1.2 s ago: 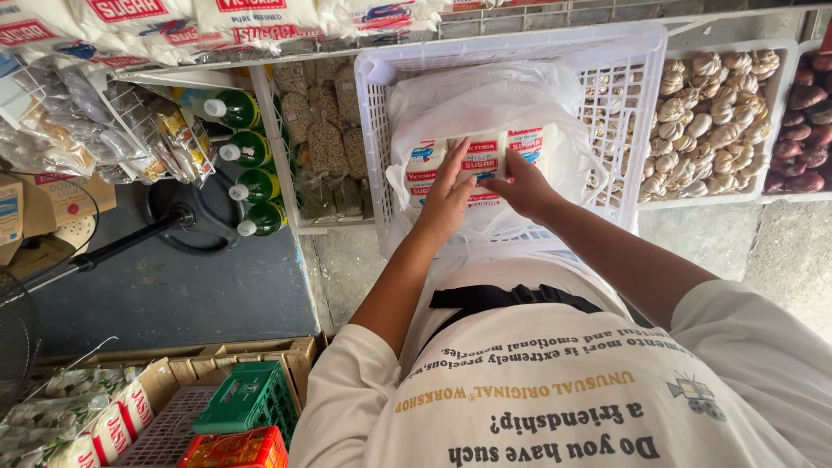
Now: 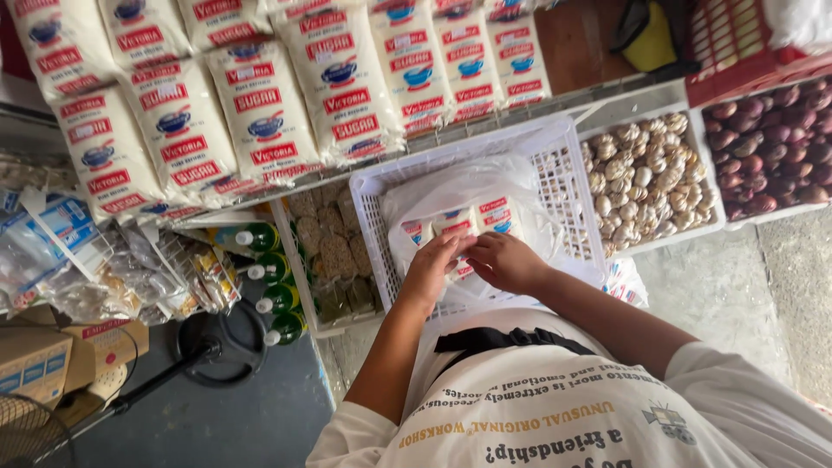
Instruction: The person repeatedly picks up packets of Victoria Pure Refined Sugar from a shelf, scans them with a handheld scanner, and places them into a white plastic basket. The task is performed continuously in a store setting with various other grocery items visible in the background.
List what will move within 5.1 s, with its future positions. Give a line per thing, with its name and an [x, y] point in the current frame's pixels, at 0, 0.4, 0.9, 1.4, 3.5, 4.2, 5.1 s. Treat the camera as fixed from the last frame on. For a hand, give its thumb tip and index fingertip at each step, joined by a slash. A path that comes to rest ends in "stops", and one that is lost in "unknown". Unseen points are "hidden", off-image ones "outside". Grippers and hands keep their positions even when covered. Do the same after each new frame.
black and yellow cloth: [646, 36] [646, 36] [646, 36] [646, 36] [661, 73] [536, 171] [574, 192]
small Victoria sugar packet: [517, 58] [517, 58] [517, 58] [517, 58] [556, 161] [546, 239] [445, 213]
left hand: [452, 241]/[461, 226] [456, 186]/[482, 172] [461, 136]/[473, 142] [470, 150]/[472, 146] [476, 167]/[499, 161] [478, 171]/[530, 163] [449, 191]/[470, 169]
right hand: [472, 268]/[466, 254] [499, 220]/[494, 213] [539, 100]/[555, 77] [501, 109]/[520, 100] [613, 103]/[620, 76] [517, 207]/[515, 142] [592, 187]/[593, 141]

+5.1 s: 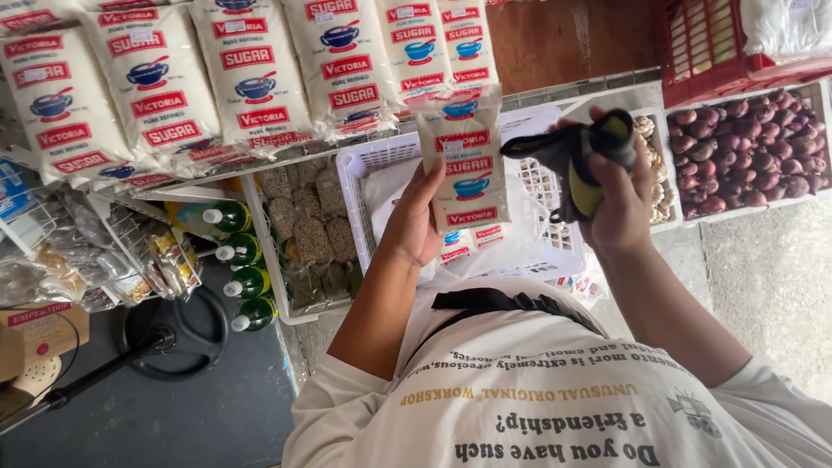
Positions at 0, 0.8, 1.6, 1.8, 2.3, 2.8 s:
black and yellow cloth: [585, 162] [481, 212] [425, 238] [465, 258] [488, 281] [512, 281]
small Victoria sugar packet: [465, 162] [446, 186] [435, 179] [430, 187] [452, 221] [481, 232]
left hand: [437, 163]/[459, 142] [417, 170]/[464, 166] [402, 169]/[457, 150] [393, 171]/[448, 148] [444, 210]/[436, 203] [479, 224]/[476, 215]
right hand: [587, 166]/[590, 119] [478, 230]/[481, 176] [444, 279]/[411, 236] [475, 278]/[445, 242] [466, 255]/[451, 233] [500, 249]/[481, 251]

